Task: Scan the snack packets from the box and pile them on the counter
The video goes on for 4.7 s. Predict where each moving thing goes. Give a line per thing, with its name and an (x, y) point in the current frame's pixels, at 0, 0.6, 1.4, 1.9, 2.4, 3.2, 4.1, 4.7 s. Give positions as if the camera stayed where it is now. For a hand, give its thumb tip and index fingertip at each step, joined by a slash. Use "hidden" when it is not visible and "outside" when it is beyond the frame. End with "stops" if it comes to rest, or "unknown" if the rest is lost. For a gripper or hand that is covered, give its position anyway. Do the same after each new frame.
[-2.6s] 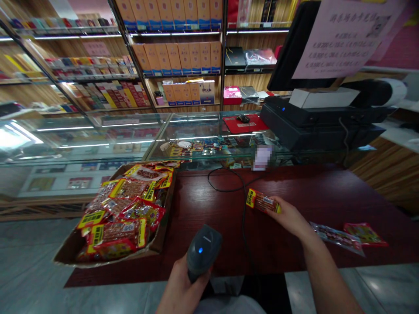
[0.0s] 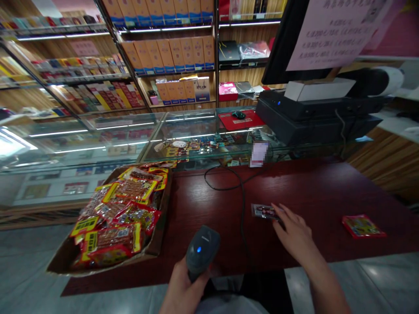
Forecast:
gray handheld barcode scanner: hidden (201, 253) (181, 257) (172, 264) (200, 253) (199, 253) (209, 260) (199, 266)
long clear dark snack packet: (267, 212) (247, 209) (197, 188) (142, 181) (137, 178) stops
small red snack packet: (363, 227) (363, 227) hidden hidden (356, 219) (257, 207) (238, 201) (223, 203)
right hand: (275, 219)/(272, 204) (253, 214)/(248, 208) (207, 194)/(200, 187) (146, 192)/(141, 183) (344, 212)/(361, 210) (255, 213)/(265, 196) (242, 205)/(242, 204) (230, 207)/(229, 202)

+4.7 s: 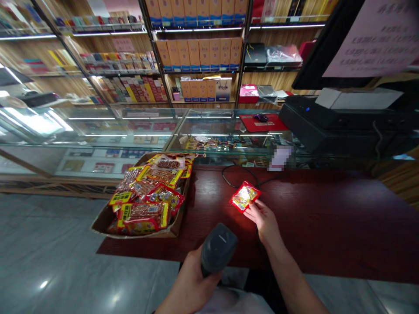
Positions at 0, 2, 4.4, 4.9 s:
gray handheld barcode scanner: (218, 249) (189, 246) hidden (259, 219)
small red snack packet: (245, 196) (156, 198) hidden (154, 200)
left hand: (218, 269)/(222, 264) (200, 258)/(194, 266) unknown
right hand: (250, 202)/(247, 198) (170, 192)/(172, 189) unknown

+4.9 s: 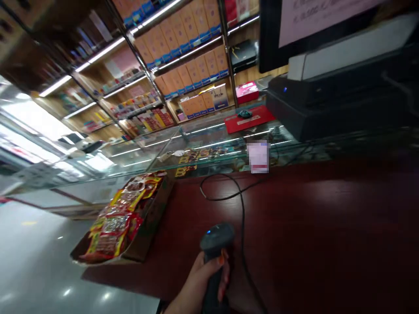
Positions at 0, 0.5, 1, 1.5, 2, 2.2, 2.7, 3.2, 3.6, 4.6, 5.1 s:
gray handheld barcode scanner: (217, 244) (146, 268) (135, 277) (146, 267) (146, 281) (144, 284) (140, 283) (128, 288) (102, 304) (272, 256) (241, 250)
narrow yellow-ended snack packet: hidden hidden (190, 217) (195, 226) (195, 223) (193, 224) (193, 223) (184, 221) (110, 209) (110, 203) (110, 203)
wide yellow-edged snack packet: (105, 243) (105, 243) (105, 243) (105, 243) (105, 243) (105, 243) (105, 243) (105, 243) (105, 243) (105, 223) (121, 212)
left hand: (221, 255)/(224, 258) (149, 286)/(158, 284) (137, 297)/(134, 304) (148, 288)/(145, 296) (138, 308)/(142, 312) outside (132, 310)/(140, 309) outside outside (95, 242)/(105, 231) (106, 224)/(110, 211)

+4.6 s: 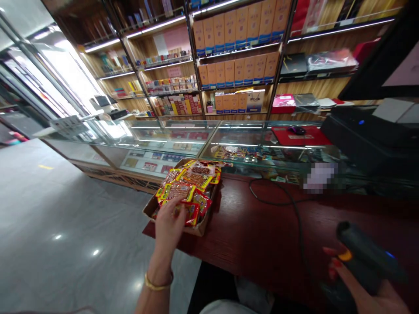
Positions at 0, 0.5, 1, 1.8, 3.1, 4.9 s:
gray handheld barcode scanner: (367, 257) (314, 247) (314, 244) (313, 247) (308, 263) (313, 258)
wide yellow-edged snack packet: (178, 193) (177, 186) (209, 186) (249, 207) (249, 208) (344, 241)
left hand: (183, 207)/(186, 199) (173, 193)/(172, 183) (229, 198)/(225, 190) (237, 210)/(247, 206) (244, 205)/(245, 203) (212, 206)/(214, 197)
right hand: (329, 260)/(329, 254) (303, 252)/(305, 258) (307, 250)/(300, 249) (303, 252)/(300, 244) (300, 272)/(302, 280) (304, 265)/(299, 257)

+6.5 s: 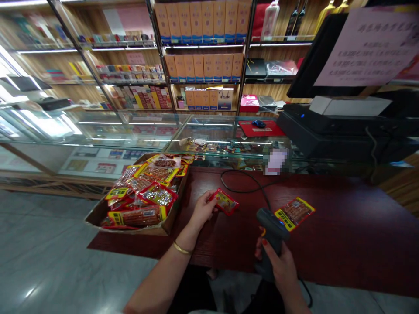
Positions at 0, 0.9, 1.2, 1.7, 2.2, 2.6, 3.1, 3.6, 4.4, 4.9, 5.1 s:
gray handheld barcode scanner: (272, 232) (257, 240) (252, 238) (255, 239) (254, 238) (254, 236) (258, 239) (257, 242) (255, 240) (256, 238) (260, 238)
small red snack packet: (225, 201) (214, 199) (215, 200) (215, 200) (213, 198) (212, 197) (307, 211) stops
narrow yellow-ended snack packet: (137, 215) (137, 215) (137, 215) (137, 215) (137, 215) (137, 215) (137, 215) (139, 217) (223, 204) stops
left hand: (220, 199)/(219, 196) (216, 192)/(215, 190) (218, 193)/(217, 192) (218, 193)/(217, 192) (214, 192)/(213, 191) (210, 189)/(209, 189) (275, 198)/(272, 195) (139, 213)/(141, 199) (218, 203)/(222, 195) (220, 203)/(221, 201) (215, 203)/(219, 201)
right hand: (262, 238)/(261, 232) (252, 251)/(254, 257) (247, 249)/(249, 258) (250, 249)/(252, 264) (250, 249)/(251, 262) (250, 247)/(250, 258) (254, 248)/(253, 261) (251, 255)/(250, 262) (250, 249)/(250, 260) (249, 247)/(250, 258) (253, 247)/(251, 257)

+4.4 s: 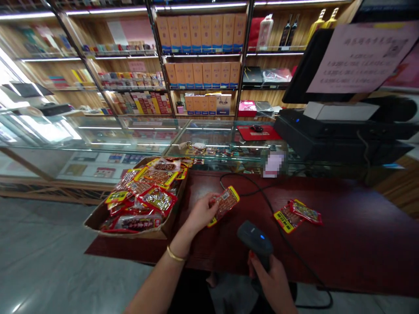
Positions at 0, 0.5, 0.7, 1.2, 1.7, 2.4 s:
gray handheld barcode scanner: (255, 242) (256, 240) (260, 240) (263, 241) (264, 242) (282, 243)
narrow yellow-ended snack packet: (223, 206) (223, 208) (221, 208) (221, 207) (222, 207) (290, 210)
left hand: (218, 205)/(222, 197) (219, 206)/(221, 204) (215, 205)/(219, 204) (214, 205)/(220, 204) (214, 205)/(220, 204) (279, 200)/(279, 197)
right hand: (250, 252)/(250, 264) (249, 250)/(250, 261) (252, 249)/(251, 260) (256, 249)/(258, 263) (256, 250)/(259, 264) (273, 251)/(264, 248)

